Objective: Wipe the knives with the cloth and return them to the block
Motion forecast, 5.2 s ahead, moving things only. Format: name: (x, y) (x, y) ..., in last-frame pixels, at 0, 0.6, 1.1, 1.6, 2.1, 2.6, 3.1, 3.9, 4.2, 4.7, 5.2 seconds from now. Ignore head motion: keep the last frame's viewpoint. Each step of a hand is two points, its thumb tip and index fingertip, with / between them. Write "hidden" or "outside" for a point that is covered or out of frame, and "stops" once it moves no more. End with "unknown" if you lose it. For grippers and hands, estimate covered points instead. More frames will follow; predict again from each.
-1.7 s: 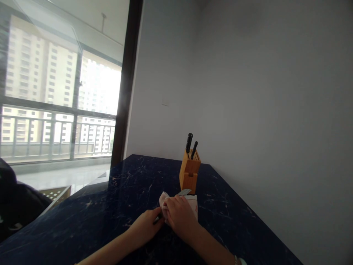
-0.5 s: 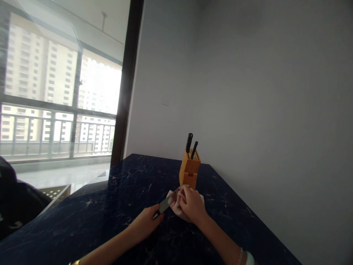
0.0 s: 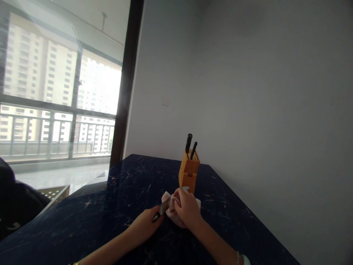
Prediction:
right hand: (179, 200)/(175, 197) (173, 205)/(169, 203) (170, 208)/(166, 205) (187, 192)/(186, 190) (180, 201)/(178, 198) (170, 207)/(167, 205) (167, 209)/(164, 207) (167, 212)/(165, 211) (165, 214)/(162, 215) (176, 203)/(174, 202) (173, 203)/(171, 202)

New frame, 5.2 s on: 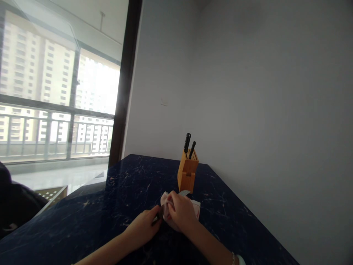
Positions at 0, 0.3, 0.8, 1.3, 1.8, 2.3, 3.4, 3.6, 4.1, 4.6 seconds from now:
chef's knife with steel blade: (169, 202) (166, 203) (166, 191) (162, 185) (167, 194) (166, 196) (169, 204) stops
pale pink patterned cloth: (179, 211) (179, 210) (181, 207) (180, 207) (179, 211) (180, 210) (180, 210) (183, 207) (186, 206) (186, 206)
left hand: (160, 220)/(162, 220) (159, 215)/(159, 219) (157, 204)/(162, 199) (156, 200)/(158, 193) (162, 207)/(161, 210) (160, 208)/(160, 214) (162, 215)/(162, 219) stops
right hand: (172, 203)/(169, 202) (182, 192)/(180, 191) (188, 190)/(188, 188) (186, 189)/(184, 188) (180, 195)/(178, 196) (171, 209)/(169, 210) (184, 189)/(182, 190) (188, 188)/(186, 187) (195, 183)/(195, 183) (195, 183)/(195, 183)

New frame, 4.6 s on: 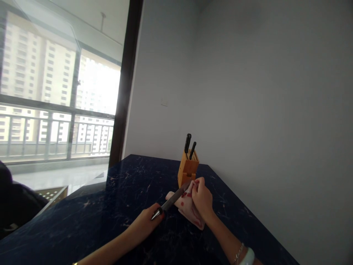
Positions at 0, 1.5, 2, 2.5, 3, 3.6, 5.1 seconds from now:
pale pink patterned cloth: (187, 206) (188, 207) (183, 208) stops
right hand: (196, 183)/(195, 183) (194, 185)/(194, 182) (171, 207)/(167, 206) (167, 209)/(165, 209) stops

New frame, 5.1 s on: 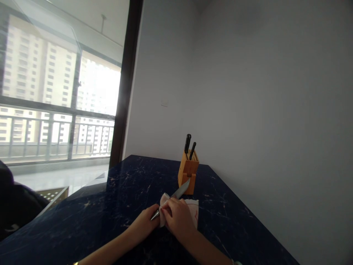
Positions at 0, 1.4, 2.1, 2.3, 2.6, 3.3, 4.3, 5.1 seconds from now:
chef's knife with steel blade: (173, 197) (174, 198) (170, 196) (172, 195) (169, 202) (171, 198) (172, 196) (161, 187)
left hand: (163, 215)/(162, 218) (163, 217)/(163, 220) (162, 214)/(162, 217) (162, 215)/(163, 217) (162, 216)/(162, 218) (162, 215)/(163, 217) (162, 215)/(163, 217) (154, 196)/(157, 203)
right hand: (166, 208)/(164, 210) (166, 207)/(165, 208) (167, 211)/(163, 209) (171, 207)/(168, 204) (185, 188)/(184, 187) (175, 200)/(173, 198) (166, 209)/(165, 210) (171, 203)/(169, 205)

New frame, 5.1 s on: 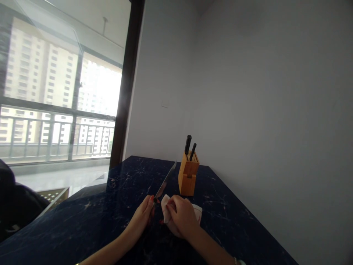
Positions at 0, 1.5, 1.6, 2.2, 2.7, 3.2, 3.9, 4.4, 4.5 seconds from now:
chef's knife with steel blade: (162, 188) (169, 193) (169, 194) (169, 194) (171, 195) stops
left hand: (154, 197)/(158, 204) (162, 215)/(161, 213) (163, 216)/(161, 214) (164, 216)/(160, 213) (164, 218)/(162, 215) (163, 219)/(162, 216) stops

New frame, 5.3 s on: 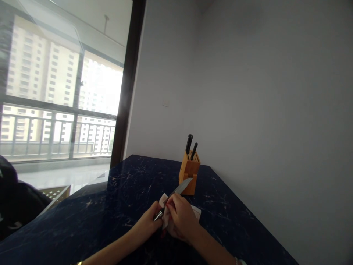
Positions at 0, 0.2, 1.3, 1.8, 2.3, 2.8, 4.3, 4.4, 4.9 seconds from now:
chef's knife with steel blade: (174, 194) (172, 193) (159, 181) (166, 177) (143, 192) (133, 195) (147, 208) (147, 207) (145, 212)
left hand: (162, 220)/(162, 216) (163, 218)/(162, 214) (160, 196)/(166, 195) (161, 198)/(163, 196) (154, 189)/(155, 208) (151, 188)/(152, 200) (164, 207)/(168, 205) (163, 206)/(168, 205) (162, 206)/(164, 210)
right hand: (171, 205)/(168, 207) (169, 206)/(166, 208) (155, 215)/(157, 213) (164, 202)/(168, 204) (170, 202)/(174, 201) (160, 219)/(159, 207) (172, 202)/(170, 203) (170, 204)/(168, 204) (170, 206)/(168, 204)

